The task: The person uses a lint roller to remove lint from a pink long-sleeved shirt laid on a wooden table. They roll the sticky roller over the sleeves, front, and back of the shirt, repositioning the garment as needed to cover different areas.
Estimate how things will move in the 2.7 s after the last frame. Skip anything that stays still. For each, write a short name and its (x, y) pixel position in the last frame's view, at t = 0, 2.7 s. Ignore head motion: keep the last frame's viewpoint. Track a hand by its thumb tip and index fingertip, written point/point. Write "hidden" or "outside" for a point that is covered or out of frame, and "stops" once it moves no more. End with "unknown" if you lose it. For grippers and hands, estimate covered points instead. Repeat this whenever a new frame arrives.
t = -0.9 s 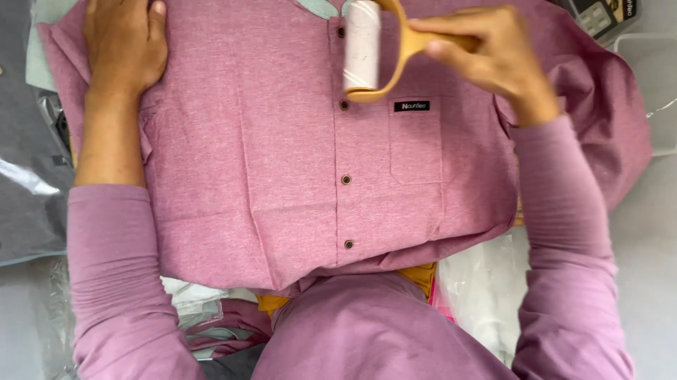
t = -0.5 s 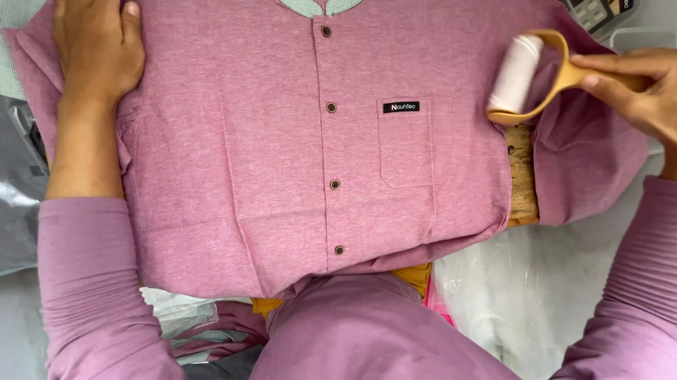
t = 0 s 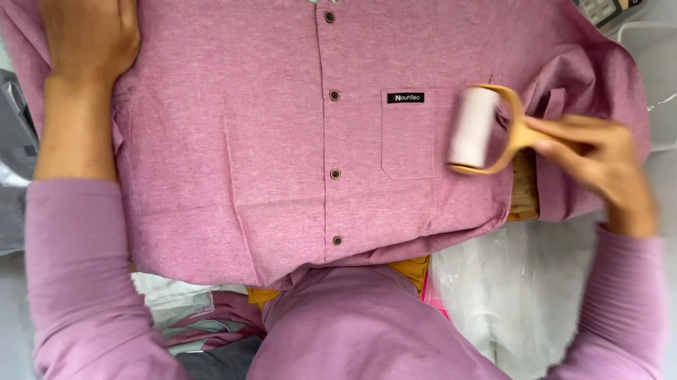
lint roller with yellow handle: (502, 131) (181, 143)
right hand: (532, 145)/(525, 118) (236, 172)/(201, 151)

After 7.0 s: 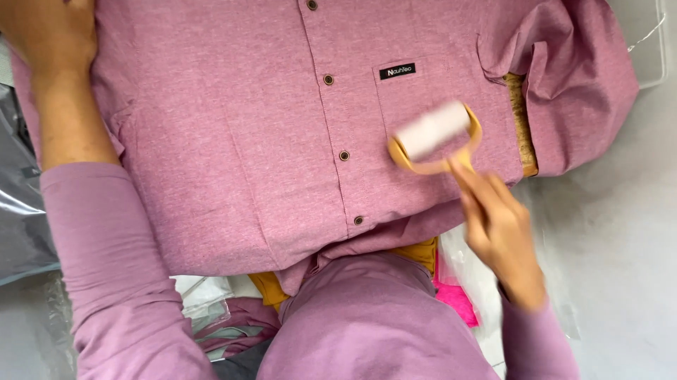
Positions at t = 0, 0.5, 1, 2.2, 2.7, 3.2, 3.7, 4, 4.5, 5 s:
pink long-sleeved shirt: hidden hidden hidden (346, 110) (343, 107) (331, 116) (339, 120) (345, 122) (351, 118) (341, 126)
lint roller with yellow handle: (444, 148) (386, 6) (502, 194) (180, 81) (310, 145) (308, 168) (306, 190) (128, 206) (199, 187) (550, 176)
right hand: (463, 189)/(451, 163) (411, 45)/(399, 6) (532, 229)/(517, 201) (218, 106)/(192, 84) (347, 178)/(316, 139) (241, 21)/(216, 12) (361, 199)/(311, 189) (191, 198)/(145, 205) (248, 187)/(207, 189) (486, 200)/(504, 198)

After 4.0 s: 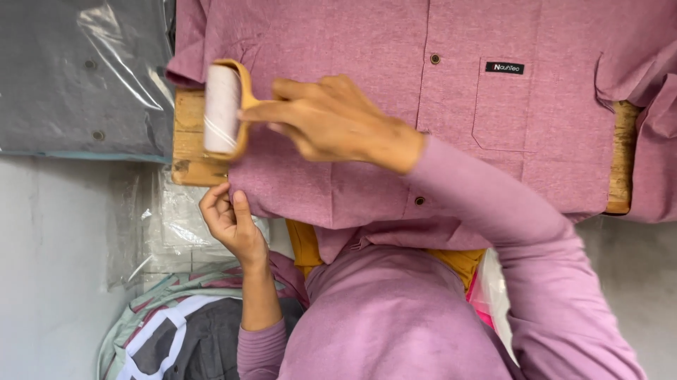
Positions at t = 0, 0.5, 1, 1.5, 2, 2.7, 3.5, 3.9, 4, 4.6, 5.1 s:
pink long-sleeved shirt: (432, 106) (440, 105) (418, 110) (420, 115) (453, 66) (450, 37) (442, 32) (447, 28) (450, 27) (441, 40) (446, 38)
lint roller with yellow handle: (239, 111) (296, 115) (631, 220) outside outside outside (403, 25) outside outside outside (557, 125)
left hand: (236, 193)/(224, 187) (237, 189)/(222, 185) (237, 196)/(219, 198) (203, 204)/(195, 198) outside outside outside outside outside outside outside
right hand: (288, 123)/(251, 115) (336, 130)/(302, 120) (548, 227)/(569, 229) (618, 236)/(629, 263) outside outside (421, 58)/(409, 15) outside outside outside (562, 166)/(568, 129)

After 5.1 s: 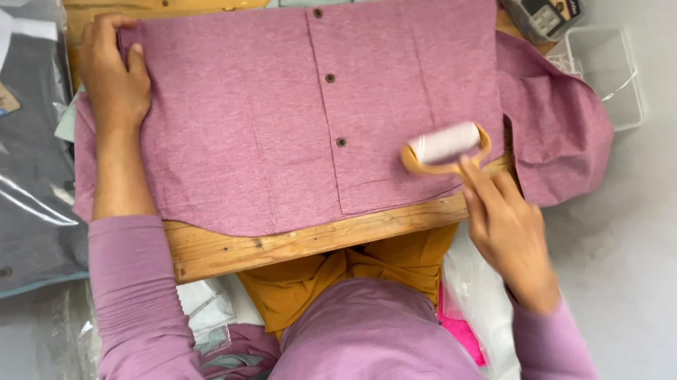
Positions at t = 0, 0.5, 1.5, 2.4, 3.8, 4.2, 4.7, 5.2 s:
lint roller with yellow handle: (451, 156) (439, 75) (503, 157) (404, 141) (246, 118) (280, 113) (147, 54) (265, 33)
left hand: (134, 51)/(132, 27) (134, 50)/(133, 29) (134, 50)/(123, 22) (141, 42)/(111, 1) unknown
right hand: (466, 189)/(460, 157) (450, 107)/(450, 78) (524, 186)/(516, 159) (435, 148)/(416, 134) (271, 117)/(251, 112) (309, 114)/(288, 108) (182, 58)/(158, 45) (288, 27)/(269, 18)

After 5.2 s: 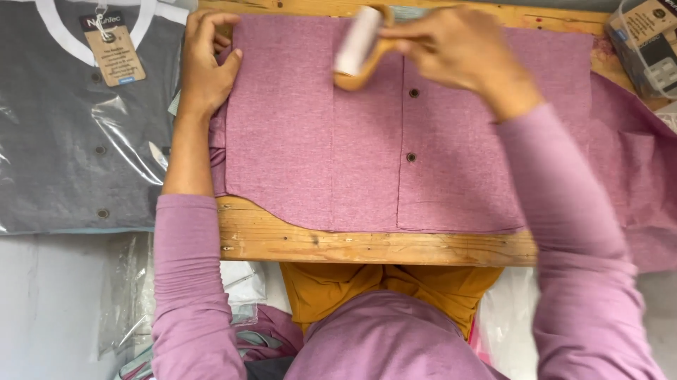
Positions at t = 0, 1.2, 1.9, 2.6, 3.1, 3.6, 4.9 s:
pink long-sleeved shirt: (413, 127) (408, 127) (406, 128) (403, 129) (408, 129) (407, 125) (424, 190)
lint roller with yellow handle: (372, 44) (528, 184) (539, 79) (561, 211) (525, 39) (560, 221) (563, 53)
left hand: (236, 51)/(237, 21) (229, 49)/(245, 30) (232, 52)/(251, 32) (227, 52)/(247, 31) (233, 54)/(249, 33) (234, 48)/(244, 13) (278, 137)/(261, 139)
right hand: (397, 42)/(379, 31) (562, 218)/(560, 191) (570, 112)/(570, 86) (604, 249)/(603, 222) (554, 73)/(555, 46) (609, 268)/(611, 229) (574, 165)/(605, 150)

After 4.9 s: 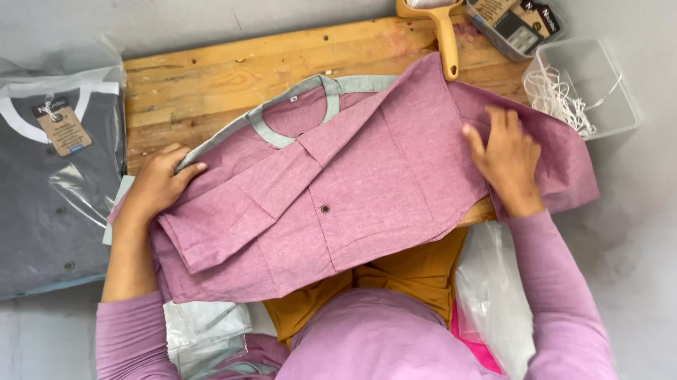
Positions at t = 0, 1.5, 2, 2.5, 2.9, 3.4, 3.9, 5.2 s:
pink long-sleeved shirt: (354, 185) (301, 238) (175, 355) (261, 221) (262, 187) (259, 190) stops
lint roller with yellow handle: (438, 17) (438, 17) (438, 17) (438, 17) (438, 17) (438, 17) (293, 95) (383, 128)
right hand: (464, 130)/(487, 112) (285, 360)/(322, 328) (311, 281)/(315, 279) (536, 171)/(524, 173) (481, 110)/(488, 108) (472, 40)/(464, 31) (339, 107)/(309, 92) (410, 125)/(394, 120)

